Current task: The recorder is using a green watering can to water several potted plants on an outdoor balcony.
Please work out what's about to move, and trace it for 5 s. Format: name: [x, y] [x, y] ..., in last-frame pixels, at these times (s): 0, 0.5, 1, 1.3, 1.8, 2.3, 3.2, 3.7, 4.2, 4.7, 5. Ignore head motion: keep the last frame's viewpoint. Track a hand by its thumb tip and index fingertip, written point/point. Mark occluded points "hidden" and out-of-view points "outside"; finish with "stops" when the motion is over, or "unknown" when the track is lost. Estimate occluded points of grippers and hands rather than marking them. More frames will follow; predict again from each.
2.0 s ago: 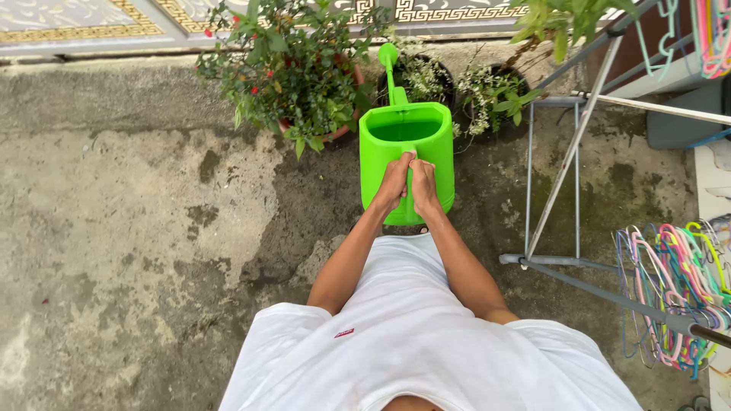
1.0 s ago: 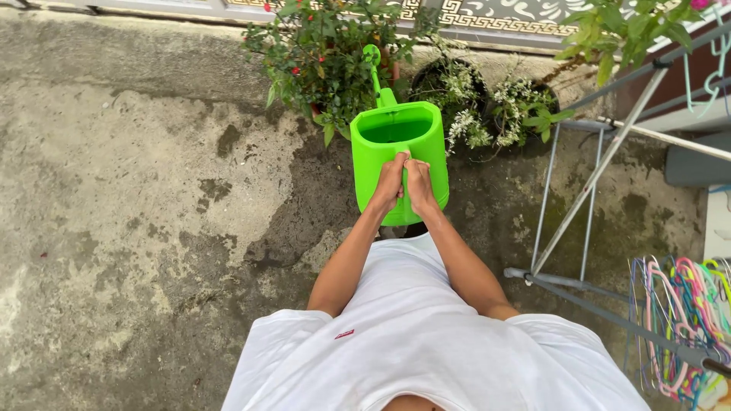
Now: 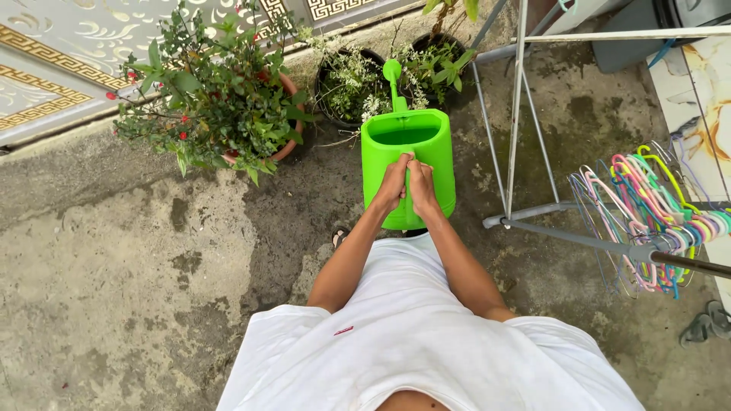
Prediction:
green watering can: [408, 159] [445, 144] [404, 148] [361, 158] [326, 167] [337, 166] [369, 163] [370, 166] [366, 168] [355, 170] [341, 170]
left hand: [409, 152]/[418, 169] [446, 138]/[454, 155] [406, 142]/[418, 158] [363, 151]/[379, 164] [328, 160]/[347, 172] [339, 159]/[353, 174] [371, 157]/[382, 172] [371, 159]/[385, 173] [368, 161]/[381, 175] [357, 163]/[372, 177] [341, 164]/[358, 178]
right hand: [411, 159]/[402, 175] [447, 143]/[440, 161] [412, 146]/[408, 164] [370, 155]/[370, 173] [334, 165]/[334, 183] [343, 165]/[341, 183] [374, 163]/[370, 182] [375, 165]/[371, 183] [371, 167]/[368, 186] [360, 168]/[357, 187] [345, 169]/[343, 187]

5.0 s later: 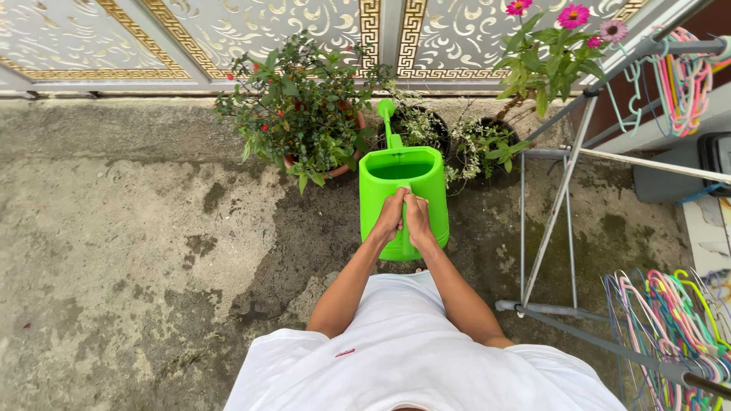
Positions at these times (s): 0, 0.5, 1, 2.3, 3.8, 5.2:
green watering can: [403, 192] [391, 198] [420, 199] [439, 201] [510, 210] [457, 201]
left hand: [406, 187]/[414, 204] [395, 191]/[403, 208] [421, 194]/[429, 209] [442, 194]/[445, 211] [513, 207]/[517, 224] [460, 198]/[465, 214]
right hand: [407, 192]/[399, 208] [397, 197]/[391, 213] [424, 199]/[416, 215] [443, 199]/[431, 214] [514, 214]/[500, 225] [463, 203]/[454, 218]

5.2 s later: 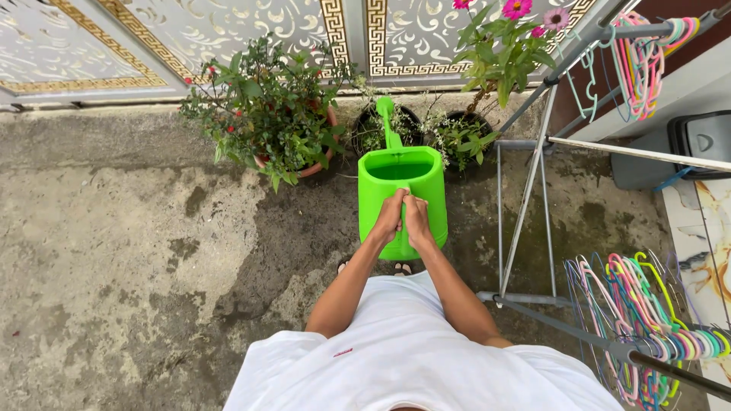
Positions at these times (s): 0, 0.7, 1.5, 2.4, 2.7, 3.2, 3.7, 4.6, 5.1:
green watering can: [402, 192] [390, 194] [382, 199] [440, 183] [485, 170] [516, 170] [514, 196] [441, 190] [385, 195]
left hand: [404, 188]/[412, 204] [393, 190]/[402, 206] [383, 199]/[387, 216] [442, 176]/[443, 193] [488, 164]/[488, 182] [524, 168]/[521, 186] [521, 189]/[522, 208] [446, 186]/[450, 203] [390, 190]/[396, 206]
right hand: [407, 193]/[399, 209] [395, 195]/[387, 210] [384, 207]/[377, 218] [443, 184]/[433, 193] [488, 172]/[478, 184] [525, 176]/[515, 190] [520, 196]/[509, 206] [449, 193]/[439, 206] [393, 196]/[386, 210]

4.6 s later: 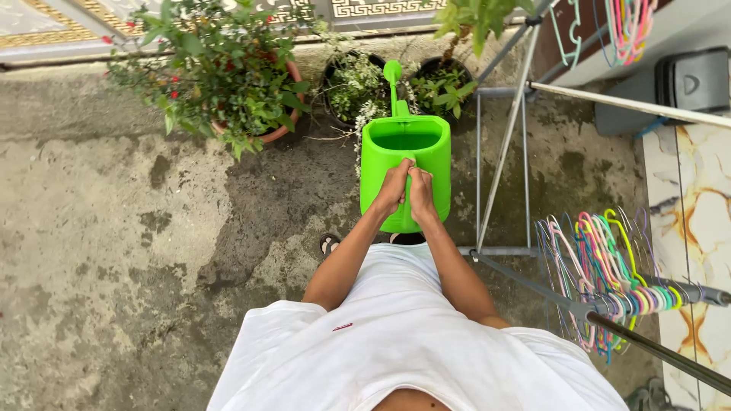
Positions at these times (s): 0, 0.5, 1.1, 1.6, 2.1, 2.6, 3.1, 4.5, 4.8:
green watering can: [405, 163] [345, 172] [269, 195] [261, 200] [328, 185] [383, 177] [402, 179] [395, 153] [377, 158]
left hand: [410, 159]/[415, 176] [349, 166]/[357, 183] [273, 191]/[288, 207] [265, 195]/[282, 208] [332, 180]/[344, 195] [386, 172]/[395, 189] [406, 175]/[414, 191] [400, 151]/[409, 167] [382, 155]/[392, 170]
right hand: [413, 166]/[403, 180] [353, 173]/[347, 189] [282, 195]/[288, 211] [272, 200]/[273, 219] [335, 186]/[329, 200] [390, 178]/[383, 193] [409, 180]/[401, 196] [404, 158]/[400, 175] [387, 160]/[382, 178]

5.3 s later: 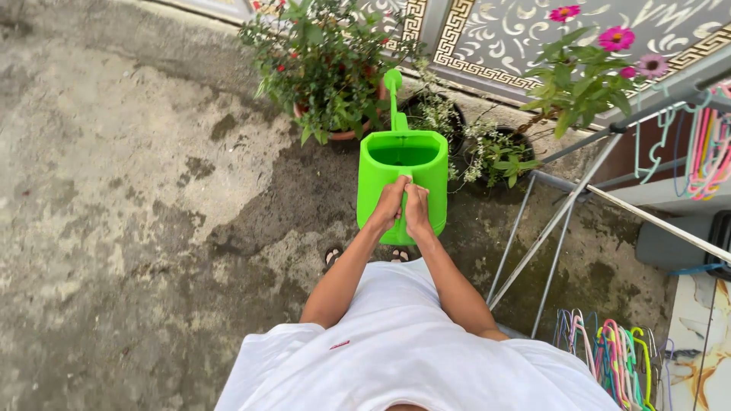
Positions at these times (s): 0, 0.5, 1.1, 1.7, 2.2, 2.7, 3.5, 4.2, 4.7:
green watering can: [403, 177] [347, 177] [331, 179] [335, 185] [338, 186] [376, 187] [450, 202] [493, 213] [472, 195]
left hand: [407, 176]/[414, 193] [352, 177]/[361, 193] [339, 177]/[345, 196] [341, 183]/[348, 202] [345, 183]/[350, 202] [382, 186]/[386, 204] [456, 201]/[455, 221] [501, 210]/[495, 228] [475, 191]/[473, 210]
right hand: [410, 182]/[404, 198] [355, 182]/[352, 198] [340, 184]/[334, 200] [343, 190]/[337, 206] [346, 191]/[340, 206] [382, 194]/[373, 208] [456, 208]/[441, 219] [500, 218]/[487, 225] [475, 198]/[466, 212]

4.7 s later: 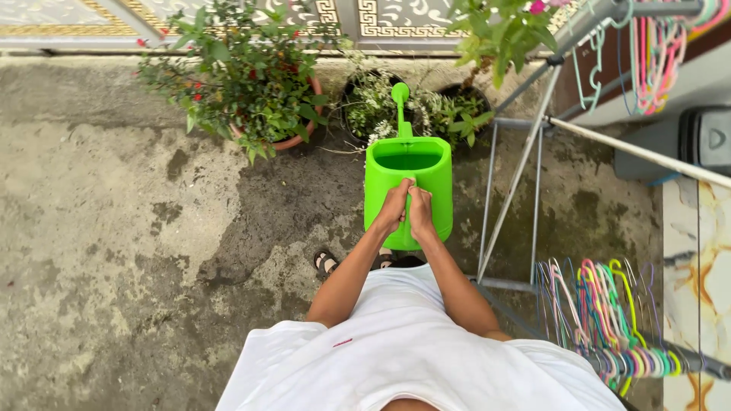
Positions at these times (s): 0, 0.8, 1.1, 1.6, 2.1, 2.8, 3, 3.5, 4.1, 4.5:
green watering can: [409, 183] [274, 189] [218, 207] [157, 229] [116, 200] [35, 145] outside outside outside outside
left hand: [410, 178]/[415, 196] [280, 194]/[295, 209] [224, 209]/[242, 223] [167, 230]/[190, 240] [122, 194]/[147, 201] [40, 139]/[69, 142] outside/[36, 137] outside outside outside
right hand: [412, 185]/[407, 201] [295, 196]/[295, 207] [236, 212]/[240, 226] [175, 235]/[178, 249] [136, 195]/[147, 208] [55, 142]/[70, 156] [11, 138]/[30, 154] outside outside outside

